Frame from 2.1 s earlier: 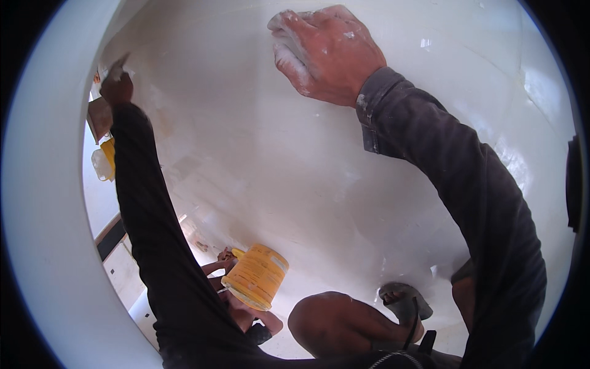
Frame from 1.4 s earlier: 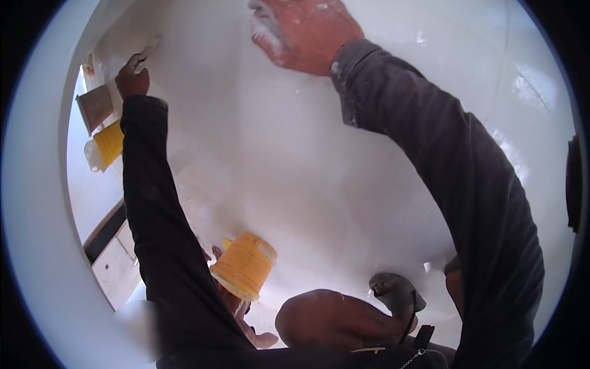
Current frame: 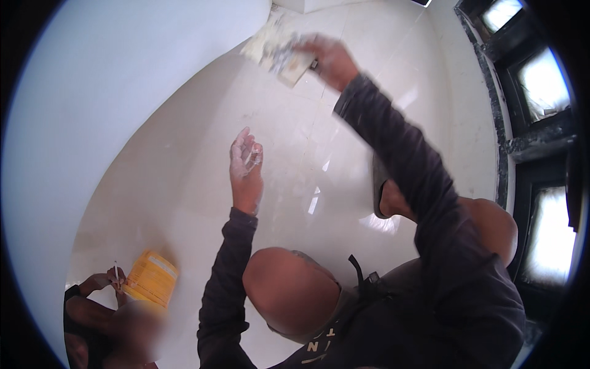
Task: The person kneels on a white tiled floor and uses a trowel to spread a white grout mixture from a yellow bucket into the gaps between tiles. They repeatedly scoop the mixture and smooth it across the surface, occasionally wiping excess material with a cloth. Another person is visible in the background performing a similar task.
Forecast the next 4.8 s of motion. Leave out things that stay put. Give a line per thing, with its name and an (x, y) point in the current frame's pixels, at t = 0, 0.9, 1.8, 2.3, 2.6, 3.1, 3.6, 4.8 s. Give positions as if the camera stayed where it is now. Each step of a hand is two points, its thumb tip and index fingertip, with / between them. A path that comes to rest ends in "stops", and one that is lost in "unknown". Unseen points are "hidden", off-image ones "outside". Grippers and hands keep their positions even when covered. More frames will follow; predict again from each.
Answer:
grout-covered flat scraper: (278, 54) (418, 63) (406, 57) (404, 51) (372, 22) (367, 17) (365, 22) (348, 53)
left hand: (259, 147)/(253, 134) (293, 63)/(294, 58) (298, 68)/(294, 73) (309, 58)/(308, 51) (310, 59)/(309, 50) (312, 58)/(310, 49) (314, 56)/(311, 48) (298, 53)/(298, 44)
right hand: (306, 48)/(296, 46) (417, 73)/(415, 68) (408, 64)/(406, 53) (400, 53)/(403, 50) (370, 22)/(373, 26) (363, 17)/(372, 23) (360, 24)/(371, 30) (342, 58)/(355, 64)

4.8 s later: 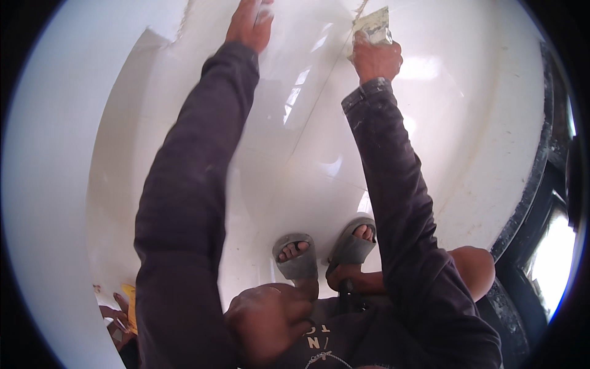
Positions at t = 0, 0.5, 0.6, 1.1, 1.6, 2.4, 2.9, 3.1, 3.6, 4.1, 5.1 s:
grout-covered flat scraper: (373, 27) (344, 84) (339, 98) (319, 133) (417, 149) (457, 101) (446, 103) (439, 103) (435, 106) (435, 101) (422, 133)
left hand: (265, 18)/outside (198, 184)/(188, 163) (198, 183)/(187, 162) (200, 180)/(188, 157) (198, 178)/(184, 158) (216, 123)/(217, 107) (264, 61)/(261, 52) (260, 65)/(259, 56) (259, 68)/(258, 63) (261, 69)/(262, 54) (325, 168)/(334, 157)
right hand: (359, 35)/(379, 47) (327, 100)/(350, 104) (321, 114)/(341, 117) (300, 155)/(316, 151) (413, 152)/(413, 147) (450, 102)/(463, 95) (444, 108)/(453, 96) (440, 112)/(448, 95) (434, 113)/(446, 100) (434, 114)/(447, 99) (436, 156)/(427, 135)

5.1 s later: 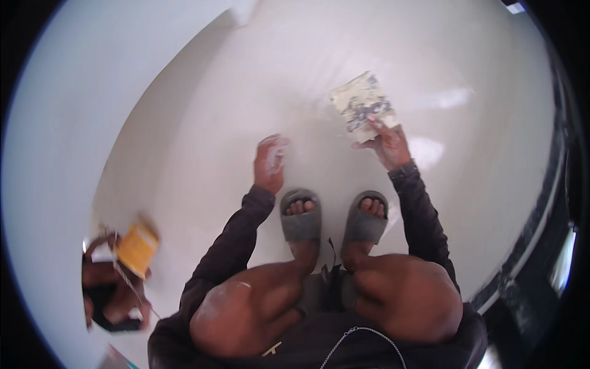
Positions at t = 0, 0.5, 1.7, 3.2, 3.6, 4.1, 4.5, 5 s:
grout-covered flat scraper: (363, 105) (371, 132) (246, 129) (306, 315) (307, 272) (270, 254) (239, 260) (239, 251)
left hand: (287, 149)/(293, 141) (363, 226)/(367, 215) (419, 354)/(411, 352) (341, 295)/(335, 283) (332, 278)/(328, 273) (275, 263)/(271, 265) (241, 259)/(235, 263) (255, 239)/(240, 250)
right hand: (382, 120)/(377, 107) (389, 128)/(377, 114) (276, 133)/(253, 131) (324, 309)/(314, 299) (297, 270)/(272, 239) (294, 148)/(274, 127) (299, 134)/(283, 115) (215, 81)/(214, 73)

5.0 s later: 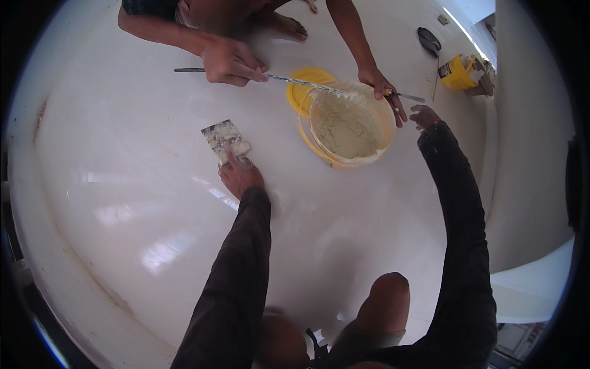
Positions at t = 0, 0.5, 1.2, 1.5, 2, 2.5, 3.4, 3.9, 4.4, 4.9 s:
grout-covered flat scraper: (226, 141) (221, 146) (238, 154) (240, 139) (239, 148) (226, 144) (214, 143) (242, 209) (269, 213) (312, 234)
wide brush with orange-tipped handle: (311, 6) (311, 6) hidden hidden hidden (391, 52) (376, 315) (379, 308) (371, 308) (388, 304)
left hand: (249, 161)/(229, 144) (244, 164)/(223, 147) (258, 175)/(239, 157) (259, 163)/(242, 142) (261, 169)/(241, 150) (247, 165)/(228, 148) (215, 150)/(207, 137) (233, 217)/(227, 203) (249, 236)/(246, 218) (307, 243)/(311, 227)
right hand: (412, 117)/(413, 113) (386, 23)/(371, 11) (288, 40)/(282, 37) (283, 89)/(280, 95) (314, 79)/(308, 83) (397, 61)/(395, 63) (381, 312)/(384, 313) (374, 304)/(377, 298) (364, 303)/(365, 298) (380, 299)/(381, 294)

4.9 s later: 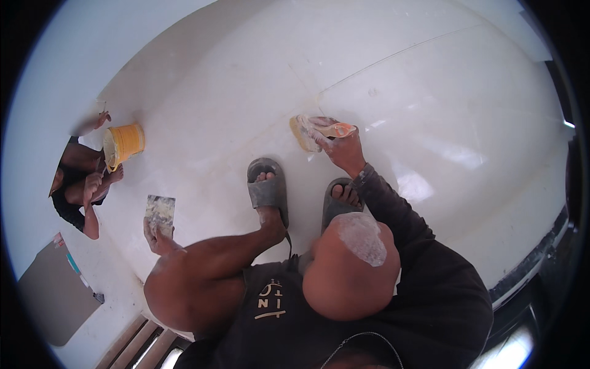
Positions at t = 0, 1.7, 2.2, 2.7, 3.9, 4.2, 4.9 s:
grout-covered flat scraper: (160, 214) (375, 76) (238, 114) (245, 106) (229, 109) (270, 101) (410, 82)
wide brush with orange-tipped handle: (315, 132) (395, 160) (434, 92) (476, 78) (484, 103) (468, 99) (496, 196)
left hand: (156, 226)/(146, 219) (376, 74)/(367, 63) (236, 116)/(227, 113) (241, 107)/(233, 103) (224, 109)/(217, 101) (262, 101)/(256, 93) (401, 80)/(390, 70)
right hand: (314, 135)/(311, 128) (397, 161)/(400, 154) (441, 93)/(440, 85) (476, 71)/(478, 65) (482, 107)/(483, 105) (467, 103)/(467, 99) (502, 205)/(501, 203)

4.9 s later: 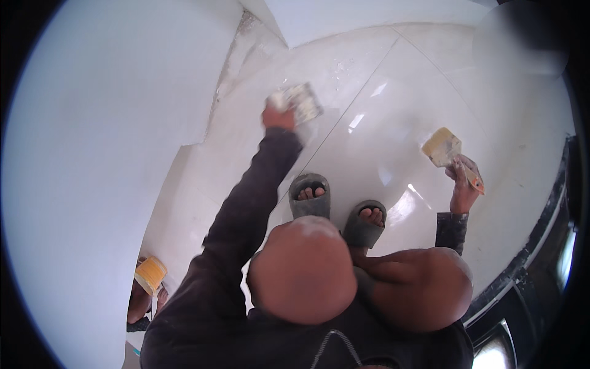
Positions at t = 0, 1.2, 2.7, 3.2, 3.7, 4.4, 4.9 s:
grout-covered flat scraper: (295, 104) (310, 110) (206, 256) (212, 252) (209, 252) (211, 258) (215, 235)
wide brush with orange-tipped handle: (448, 155) (368, 171) (448, 42) (428, 49) (248, 190) (310, 206) (348, 159)
left hand: (284, 113)/(272, 109) (310, 105)/(294, 102) (199, 263)/(193, 259) (207, 259)/(201, 258) (204, 260)/(198, 262) (206, 265)/(200, 265) (208, 248)/(198, 243)
right hand: (460, 161)/(459, 156) (373, 183)/(370, 174) (446, 41)/(453, 40) (429, 47)/(430, 46) (250, 193)/(245, 190) (311, 200)/(306, 200) (353, 151)/(353, 144)

